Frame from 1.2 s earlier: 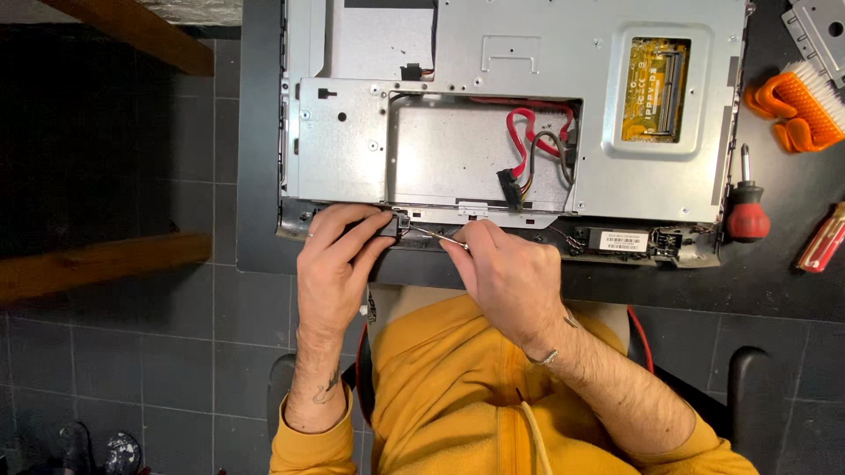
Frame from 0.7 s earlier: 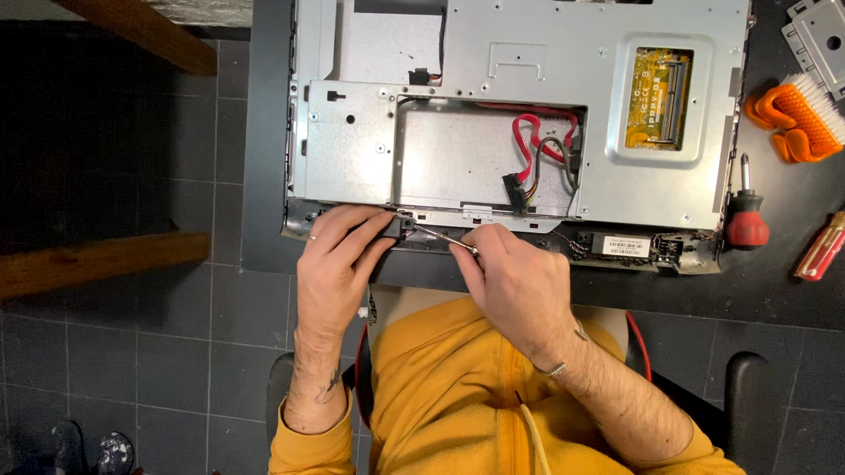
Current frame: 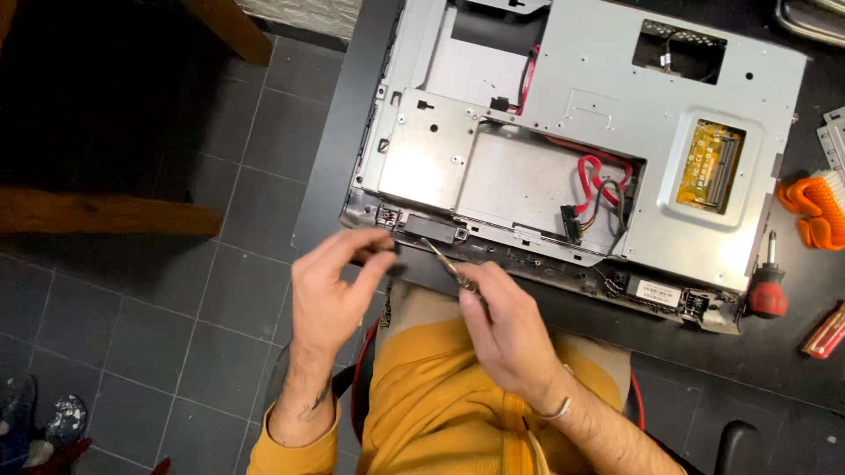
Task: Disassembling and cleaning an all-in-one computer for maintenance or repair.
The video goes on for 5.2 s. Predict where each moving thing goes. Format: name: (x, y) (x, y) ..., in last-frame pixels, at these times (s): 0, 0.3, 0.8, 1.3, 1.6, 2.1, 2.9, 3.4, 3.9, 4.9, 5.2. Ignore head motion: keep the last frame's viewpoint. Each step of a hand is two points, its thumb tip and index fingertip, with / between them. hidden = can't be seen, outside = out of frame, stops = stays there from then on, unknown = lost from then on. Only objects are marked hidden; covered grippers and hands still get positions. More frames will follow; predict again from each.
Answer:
clear-handled screwdriver with red cap: (462, 278) (403, 291) (403, 271) (446, 286) (454, 214) (441, 181) (430, 171) (432, 170) (555, 239) (445, 256) (446, 257)
left hand: (393, 254)/(393, 240) (394, 294)/(403, 288) (379, 281)/(384, 268) (431, 280)/(431, 269) (388, 237)/(373, 217) (444, 250)/(389, 232) (447, 245)/(395, 232) (387, 226)/(391, 220) (388, 226)/(392, 224) (390, 232)/(393, 228) (390, 234)/(395, 228)
right hand: (466, 291)/(454, 268) (405, 312)/(413, 274) (422, 272)/(419, 263) (433, 290)/(424, 267) (438, 207)/(438, 200) (419, 175)/(428, 190) (415, 179)/(418, 192) (422, 175)/(426, 191) (532, 248)/(553, 225) (434, 240)/(445, 221) (434, 241)/(445, 221)

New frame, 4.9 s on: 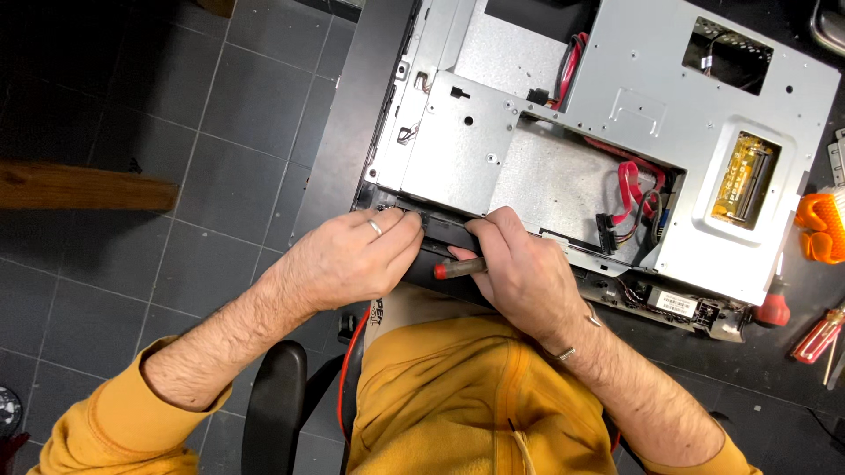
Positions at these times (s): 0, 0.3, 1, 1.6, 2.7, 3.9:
clear-handled screwdriver with red cap: (470, 267) (471, 268) (472, 269) (508, 272) (544, 315) (584, 345)
small black rectangular speaker: (449, 232) (450, 233) (453, 233) (484, 236) (528, 273) (558, 308)
left hand: (412, 240)/(414, 234) (412, 241)/(415, 233) (410, 242)/(418, 230) (408, 228)/(399, 201) (485, 248)/(487, 235) (521, 286)/(533, 268)
right hand: (458, 248)/(471, 228) (457, 250)/(471, 228) (459, 250)/(472, 228) (477, 249)/(494, 225) (516, 287)/(531, 263) (542, 316)/(565, 294)

